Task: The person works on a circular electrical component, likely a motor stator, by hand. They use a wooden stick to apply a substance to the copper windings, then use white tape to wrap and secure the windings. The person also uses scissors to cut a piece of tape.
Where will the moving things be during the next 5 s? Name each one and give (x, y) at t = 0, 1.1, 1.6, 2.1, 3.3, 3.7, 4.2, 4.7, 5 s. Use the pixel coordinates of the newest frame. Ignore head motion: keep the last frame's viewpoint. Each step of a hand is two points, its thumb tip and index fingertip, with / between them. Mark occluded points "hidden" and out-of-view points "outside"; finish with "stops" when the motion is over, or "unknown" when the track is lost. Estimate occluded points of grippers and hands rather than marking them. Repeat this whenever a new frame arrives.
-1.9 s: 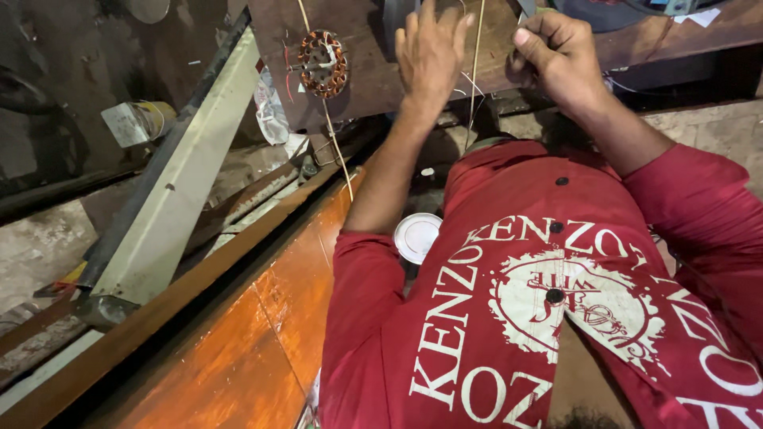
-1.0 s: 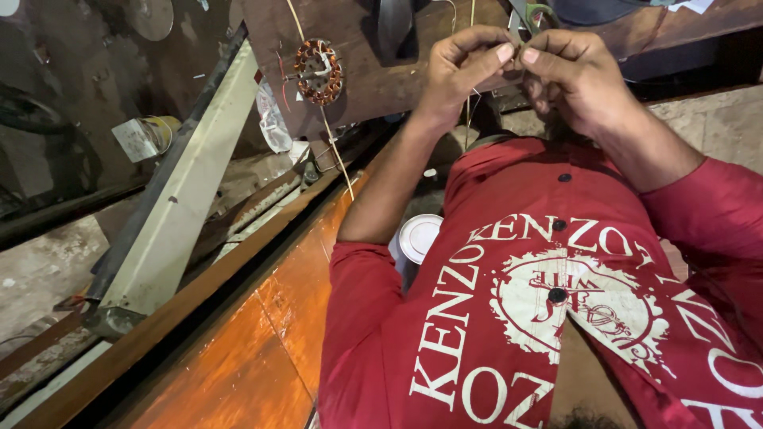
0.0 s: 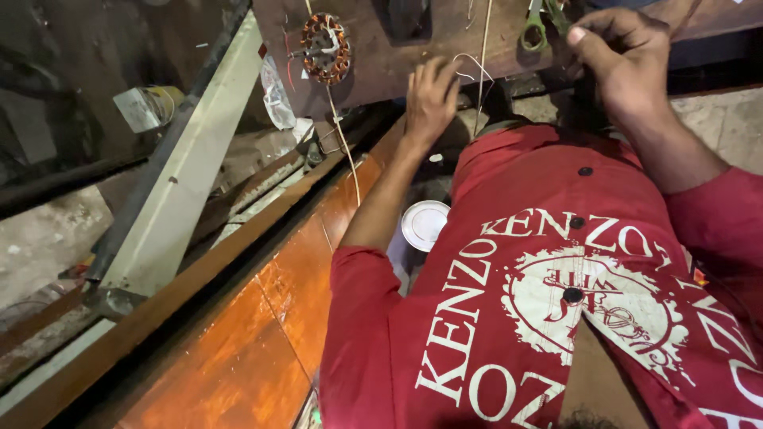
white binding thread: (473, 64) (574, 42) (573, 42) (571, 57) (580, 86) (605, 72) (607, 83) (642, 92) (625, 84)
left hand: (460, 74)/(458, 55) (560, 53)/(556, 49) (549, 49)/(550, 47) (535, 68)/(533, 67) (566, 83)/(567, 80) (570, 87)/(572, 85) (561, 73)/(593, 62) (611, 78)/(623, 66) (608, 74)/(618, 64)
right hand: (575, 34)/(573, 37) (593, 46)/(601, 46) (580, 72)/(595, 42) (596, 52)/(602, 47) (595, 91)/(609, 84) (623, 73)/(644, 71) (634, 112)/(648, 111) (652, 106)/(670, 56) (616, 97)/(634, 86)

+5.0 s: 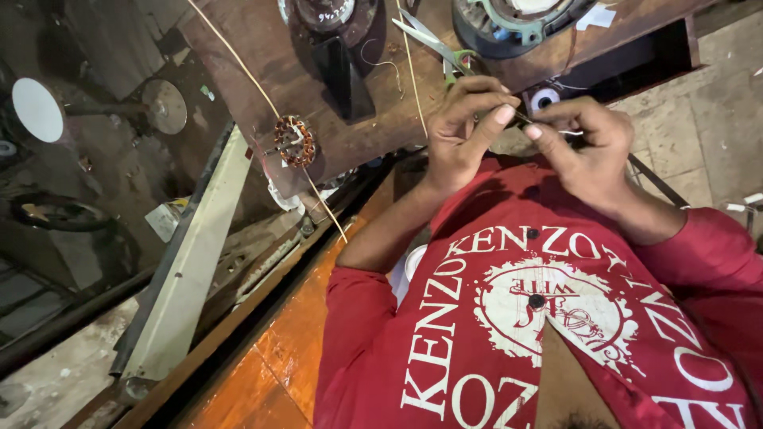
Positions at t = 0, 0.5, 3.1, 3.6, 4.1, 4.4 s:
white binding thread: (523, 118) (581, 79) (535, 86) (544, 80) (521, 71) (507, 67)
left hand: (504, 114)/(508, 106) (460, 78)/(437, 47) unknown
right hand: (529, 127)/(541, 115) (553, 66)/(558, 69) (528, 66)/(531, 72) (530, 58)/(534, 69) (523, 58)/(524, 52) (513, 101)/(501, 97)

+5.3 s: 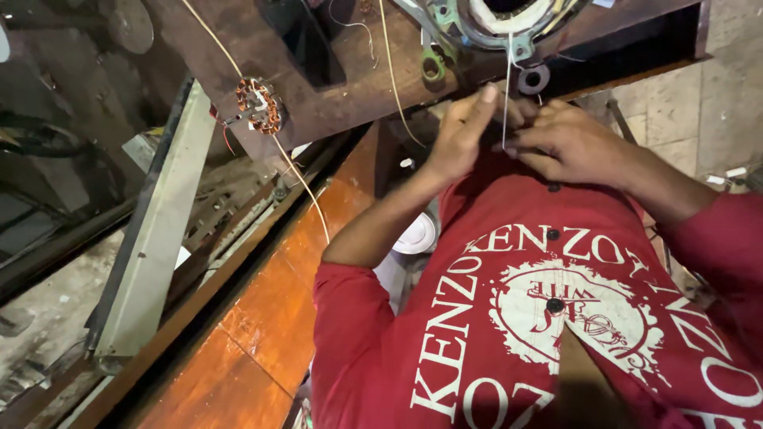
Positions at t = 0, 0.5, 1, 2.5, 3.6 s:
white binding thread: (507, 95) (490, 92) hidden (531, 35) (520, 41)
left hand: (491, 93)/(516, 118) (474, 49)/(499, 68) (521, 21)/(525, 44) (519, 39)/(506, 38) (511, 55)/(511, 38)
right hand: (525, 162)/(508, 148) (543, 137)/(534, 129) (566, 36)/(572, 41) (559, 58)/(566, 54) (553, 45)/(558, 37)

